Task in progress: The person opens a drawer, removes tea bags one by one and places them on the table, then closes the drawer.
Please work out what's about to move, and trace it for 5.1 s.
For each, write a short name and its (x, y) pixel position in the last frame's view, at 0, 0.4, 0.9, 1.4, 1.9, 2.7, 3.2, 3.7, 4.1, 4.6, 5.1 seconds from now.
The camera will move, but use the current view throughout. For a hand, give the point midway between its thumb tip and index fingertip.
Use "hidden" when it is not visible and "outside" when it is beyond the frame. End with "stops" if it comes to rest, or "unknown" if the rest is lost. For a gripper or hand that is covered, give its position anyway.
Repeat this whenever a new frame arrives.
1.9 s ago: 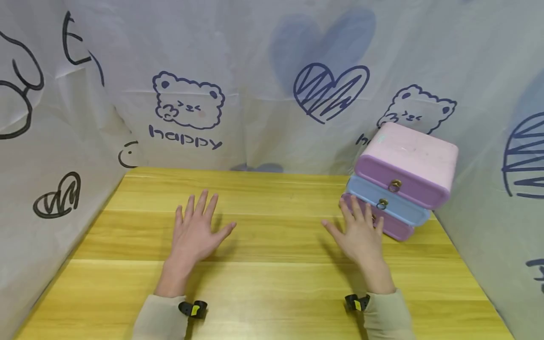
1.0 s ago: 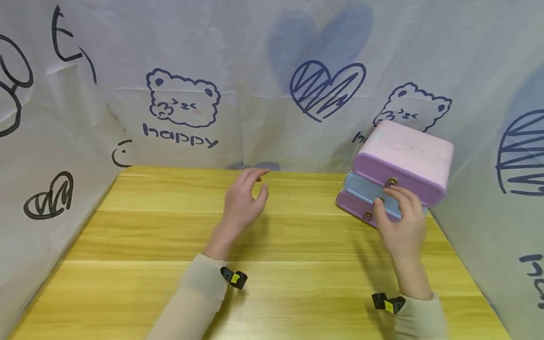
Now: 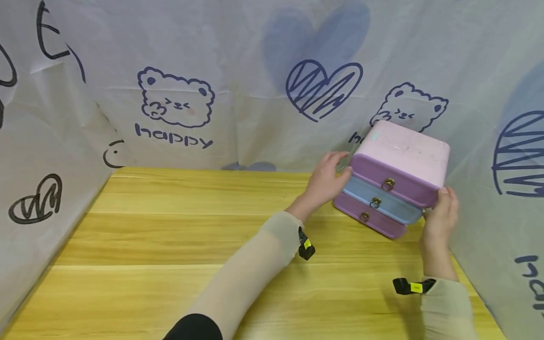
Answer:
pink three-drawer storage box: (394, 167) (394, 167) (386, 170) (368, 173) (342, 172) (289, 163) (269, 157) stops
purple drawer with brass knob: (389, 181) (389, 182) (381, 185) (362, 192) (340, 192) (290, 183) (269, 176) stops
left hand: (345, 160) (354, 153) (347, 158) (327, 167) (303, 171) (252, 169) (232, 164) (230, 162) (229, 162) (240, 165) (271, 177)
right hand: (433, 185) (432, 181) (423, 183) (408, 186) (383, 182) (330, 169) (309, 160) (306, 158) (307, 157) (306, 163) (305, 168)

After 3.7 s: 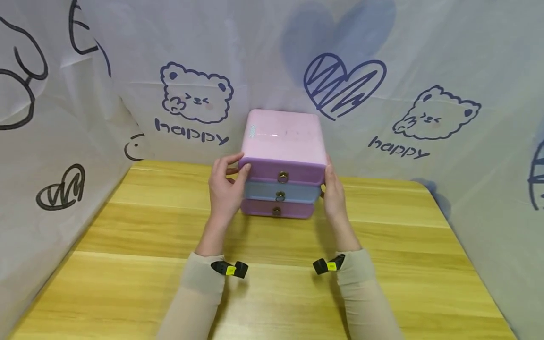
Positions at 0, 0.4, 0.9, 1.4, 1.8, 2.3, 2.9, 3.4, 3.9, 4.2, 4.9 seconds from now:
left hand: (246, 160) (246, 160) (257, 164) (287, 177) (288, 178) (284, 178) (284, 179) (284, 180) (284, 182) (284, 184) (284, 193)
right hand: (324, 160) (325, 158) (323, 164) (321, 169) (320, 169) stops

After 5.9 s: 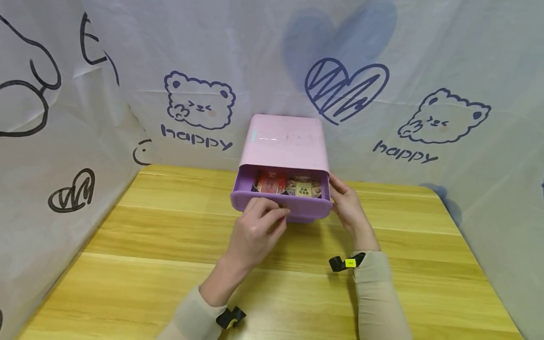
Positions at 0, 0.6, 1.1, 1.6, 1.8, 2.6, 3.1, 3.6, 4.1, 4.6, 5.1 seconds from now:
red and black tea bag: (270, 185) (270, 185) (270, 185) (270, 185) (270, 185) (270, 185) (270, 185) (270, 185) (268, 201) stops
left hand: (283, 212) (282, 222) (281, 232) (281, 235) (280, 236) (268, 202) (273, 187) (268, 199) (267, 205) stops

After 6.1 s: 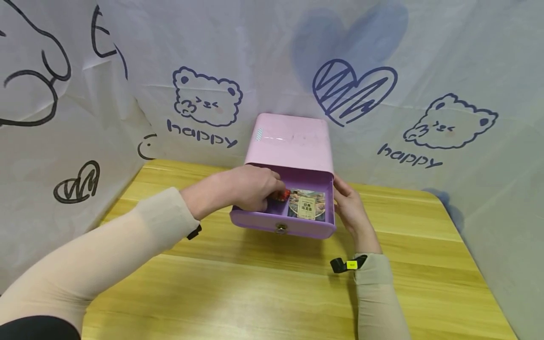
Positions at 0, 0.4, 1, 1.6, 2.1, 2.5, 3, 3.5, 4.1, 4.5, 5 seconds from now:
red and black tea bag: (279, 195) (281, 193) (277, 190) (271, 182) (260, 166) (239, 155) (218, 155) (209, 163) (208, 171) stops
left hand: (271, 198) (274, 192) (274, 187) (269, 184) (258, 171) (239, 160) (219, 160) (212, 164) (210, 172) stops

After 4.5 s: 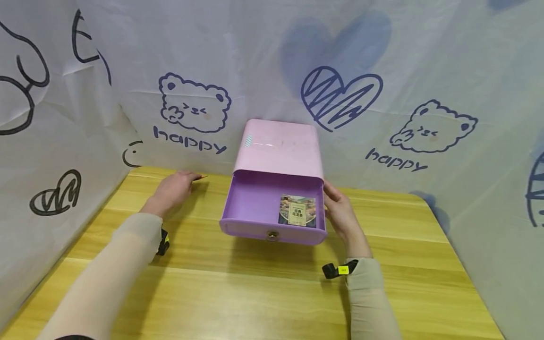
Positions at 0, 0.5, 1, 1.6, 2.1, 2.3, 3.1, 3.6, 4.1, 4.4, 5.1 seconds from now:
red and black tea bag: (197, 178) (200, 179) (201, 182) (200, 184) (200, 184) (199, 185) (188, 187) stops
left hand: (199, 179) (201, 179) (199, 183) (205, 187) (204, 187) (204, 187) (209, 183) (211, 188) (220, 187) (228, 188) (251, 192)

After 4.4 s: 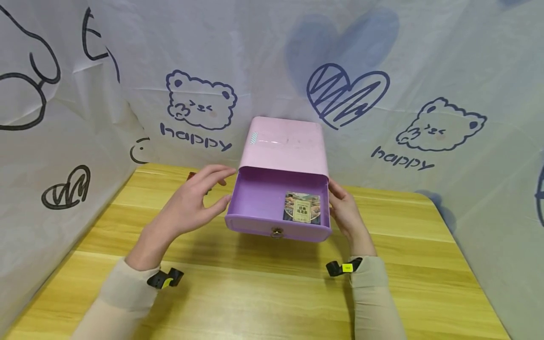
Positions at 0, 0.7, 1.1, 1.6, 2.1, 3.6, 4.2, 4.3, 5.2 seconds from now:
cream and black tea bag: (302, 208) (302, 208) (302, 208) (302, 208) (302, 208) (303, 207) (302, 206) (301, 206) (293, 199)
left hand: (233, 185) (256, 189) (267, 194) (284, 197) (293, 208) (298, 209) (297, 205) (295, 203) (286, 199)

